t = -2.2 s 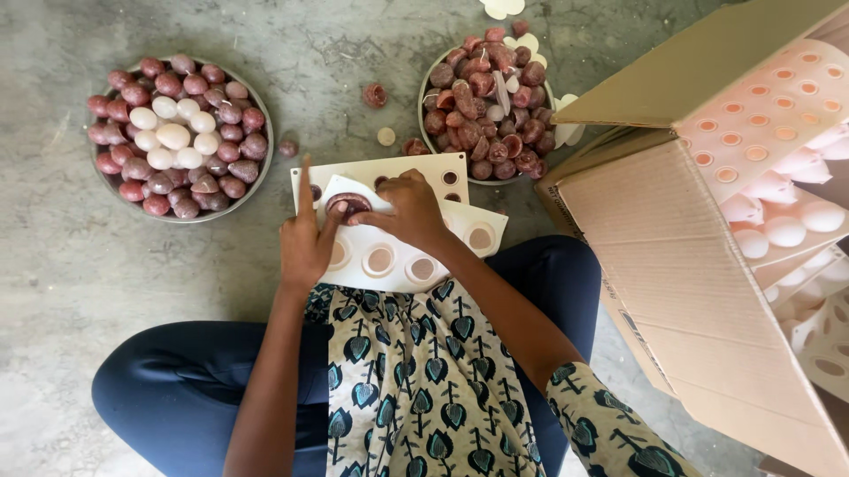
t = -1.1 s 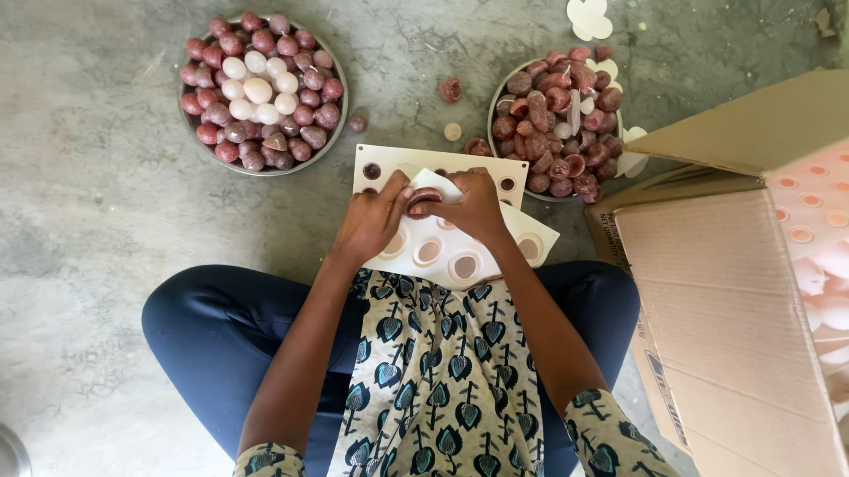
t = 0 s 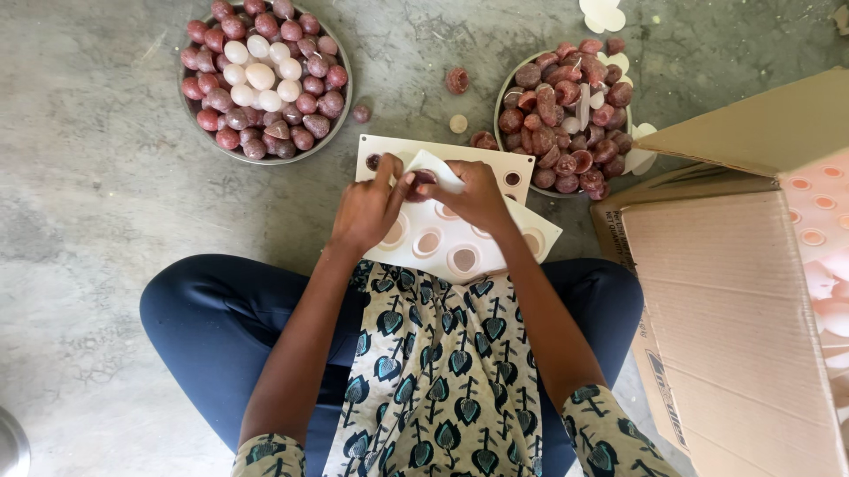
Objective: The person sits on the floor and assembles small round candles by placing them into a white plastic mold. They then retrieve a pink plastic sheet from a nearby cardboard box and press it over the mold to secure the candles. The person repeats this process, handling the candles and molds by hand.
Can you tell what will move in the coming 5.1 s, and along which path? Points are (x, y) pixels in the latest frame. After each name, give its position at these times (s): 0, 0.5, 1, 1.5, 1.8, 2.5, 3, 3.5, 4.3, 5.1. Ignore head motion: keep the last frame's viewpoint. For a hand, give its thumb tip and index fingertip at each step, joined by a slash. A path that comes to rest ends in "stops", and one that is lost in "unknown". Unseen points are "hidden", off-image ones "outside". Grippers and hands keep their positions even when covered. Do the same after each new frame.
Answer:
white silicone mold with large pinecone cavities: (451, 228) (450, 231) (447, 234) (447, 236) (443, 234) (442, 226) (448, 233) (447, 223) (444, 212) (431, 205)
dark red wax candle: (421, 184) (416, 186) (422, 200) hidden hidden hidden hidden (398, 179) (400, 163) (401, 154)
left hand: (414, 182)/(396, 165) (406, 180)/(415, 158) (416, 197)/(426, 167) (405, 198)/(429, 171) (406, 209)/(435, 176) (400, 187)/(403, 140) (408, 190)/(404, 145) (396, 173)/(390, 145) (369, 178)/(356, 179) (366, 187)/(367, 169)
right hand: (422, 191)/(432, 182) (427, 188)/(437, 180) (434, 202)/(450, 190) (438, 194)/(448, 203) (447, 203)/(453, 206) (419, 202)/(432, 201) (435, 201)/(440, 197) (564, 125)/(566, 112) (565, 117)/(579, 105) (455, 157)/(439, 160)

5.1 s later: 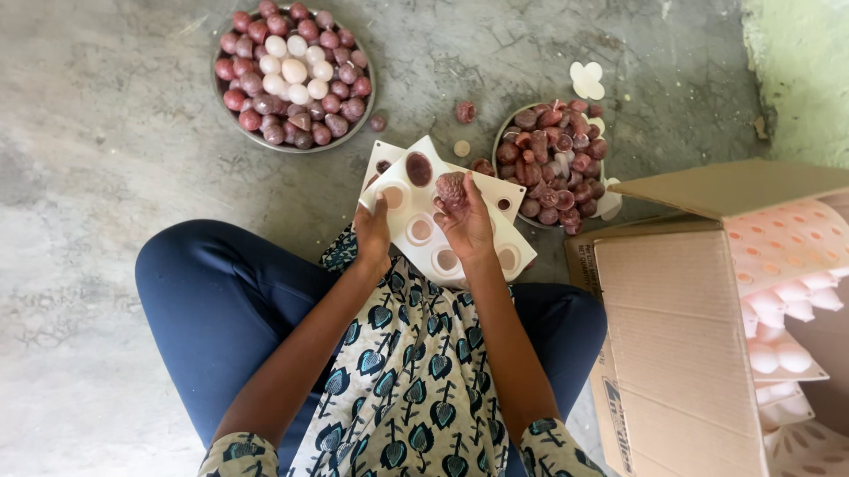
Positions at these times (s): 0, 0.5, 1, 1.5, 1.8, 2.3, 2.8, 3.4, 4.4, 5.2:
white silicone mold with large pinecone cavities: (438, 219) (460, 210) (450, 218) (462, 237) (464, 245) (463, 246) (462, 247) (457, 238) (452, 231) (436, 239)
dark red pinecone-textured candle: (452, 189) (419, 187) (427, 191) (431, 199) (433, 204) (437, 212) (440, 218) hidden hidden hidden
left hand: (382, 193)/(383, 178) (394, 175)/(398, 155) (411, 183)/(422, 163) (433, 226)/(455, 200) (428, 228)/(454, 204) (419, 215)/(437, 183) (424, 222)/(441, 195) (426, 210)/(442, 181) (445, 213)/(441, 162) (430, 186)/(439, 195)
right hand: (471, 176)/(455, 177) (418, 201)/(426, 168) (428, 201)/(433, 155) (439, 222)/(451, 197) (436, 219)/(462, 212) (436, 218)/(439, 198) (440, 222)/(452, 213) (436, 201)/(451, 200) (451, 215)/(465, 190) (434, 193)/(444, 195)

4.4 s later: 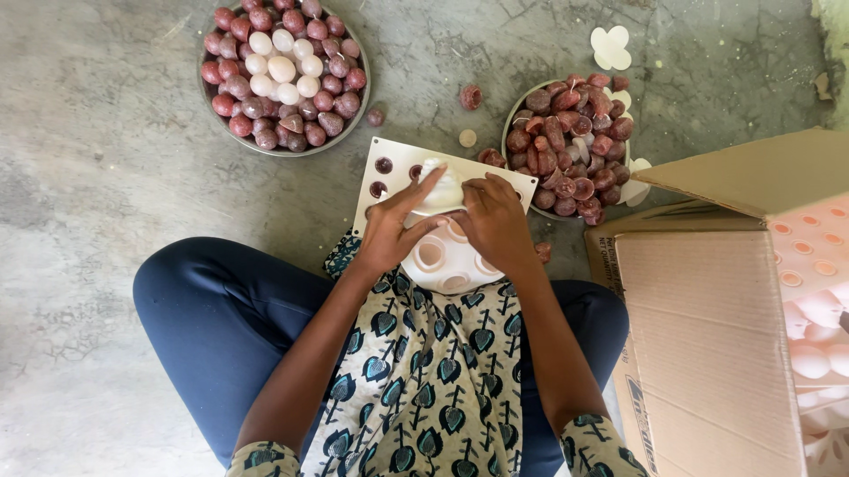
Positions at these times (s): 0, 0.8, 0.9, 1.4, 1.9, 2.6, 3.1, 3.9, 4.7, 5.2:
white silicone mold with large pinecone cavities: (448, 236) (440, 244) (440, 244) (438, 242) (437, 242) (429, 239) (429, 240) (417, 236) (443, 221) (464, 192)
left hand: (440, 218)/(433, 164) (420, 193)/(432, 200) (420, 195)/(432, 203) (415, 187)/(432, 186) (429, 197)/(439, 199) (437, 204)/(450, 204) (425, 196)/(441, 189) (418, 188)/(439, 189) (448, 237)/(431, 159) (443, 245)/(444, 221)
right hand: (449, 218)/(463, 190) (429, 196)/(440, 197) (431, 196)/(440, 200) (421, 199)/(441, 183) (430, 196)/(444, 192) (429, 197)/(451, 194) (432, 198)/(445, 184) (410, 199)/(440, 185) (474, 183)/(495, 166) (549, 216)/(594, 198)

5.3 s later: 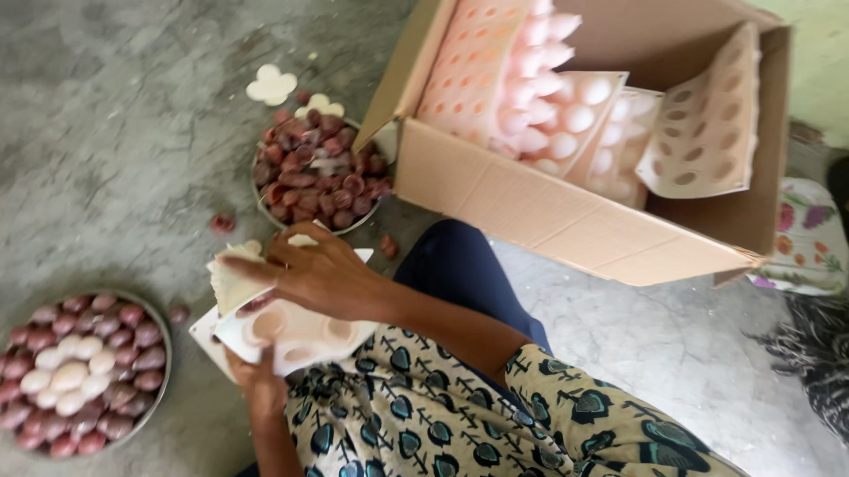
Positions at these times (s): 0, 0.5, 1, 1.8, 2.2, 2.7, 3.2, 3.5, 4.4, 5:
white silicone mold with large pinecone cavities: (295, 307) (474, 214) outside (615, 121) stops
pink silicone mold with fifteen small cavities: (533, 73) (533, 73) (533, 73) (533, 73) (509, 53) outside (382, 100) (216, 355) (197, 341) (158, 362)
left hand: (277, 336)/(247, 316) (228, 350)/(195, 338) (225, 349)/(207, 340) (229, 347)/(221, 333) (226, 351)/(218, 336) (241, 318)/(233, 303) (209, 328)/(213, 304) (159, 372)/(187, 334) (204, 333)/(190, 324) (264, 331)/(179, 311)
right hand: (265, 300)/(227, 257) (604, 142)/(620, 97) (780, 6)/outside (537, 88)/(551, 96) (490, 60)/(528, 44) (527, 68)/(550, 40) (406, 65)/outside (271, 351)/(212, 319) (269, 373)/(234, 294) (258, 292)/(252, 260)

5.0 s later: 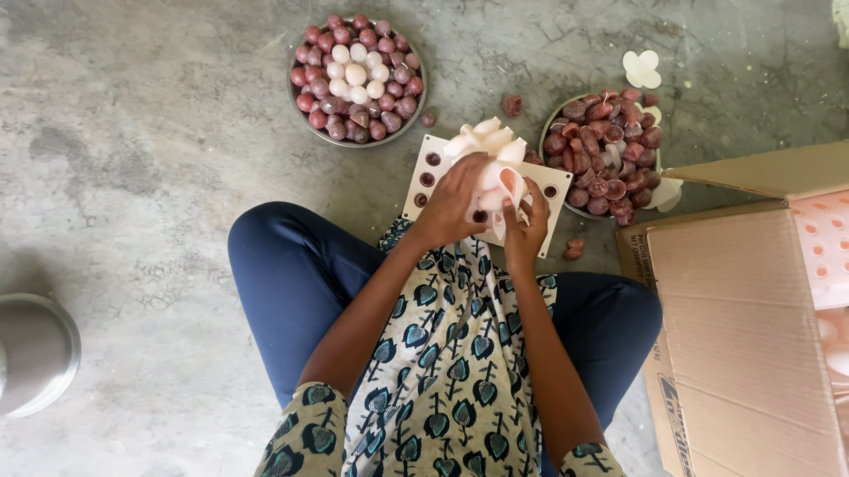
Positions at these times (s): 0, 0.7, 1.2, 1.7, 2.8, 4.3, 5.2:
pink silicone mold with fifteen small cavities: (488, 172) (486, 191) (461, 181) (475, 190) (478, 210) (461, 219) (460, 223)
small round dark red candle: hidden hidden hidden hidden (604, 194) (524, 200) (521, 204)
left hand: (488, 225)/(486, 155) (413, 152)/(414, 135) (419, 163)/(390, 148) (437, 164)/(401, 141) (503, 173)/(495, 163) (510, 189)/(521, 180) (512, 192)/(525, 180)
right hand: (505, 200)/(527, 180) (579, 181)/(578, 174) (510, 205)/(538, 186) (458, 261)/(470, 275) (604, 200)/(613, 183) (518, 203)/(542, 187) (519, 209)/(529, 190)

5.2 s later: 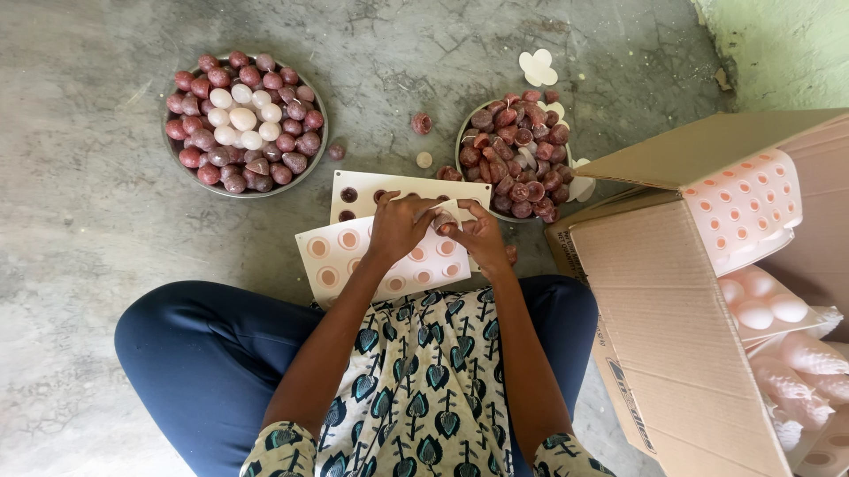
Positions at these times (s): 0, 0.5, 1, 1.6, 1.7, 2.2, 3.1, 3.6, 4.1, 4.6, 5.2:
right hand: (444, 228)/(450, 207) (439, 225)/(451, 215) (440, 222)/(443, 204) (437, 216)/(435, 208) (437, 216)/(435, 208) (445, 214)/(437, 212) (445, 215)/(447, 209) (456, 208)/(452, 210) (458, 206)/(459, 211) (448, 210)/(456, 205) (437, 210)/(438, 202)

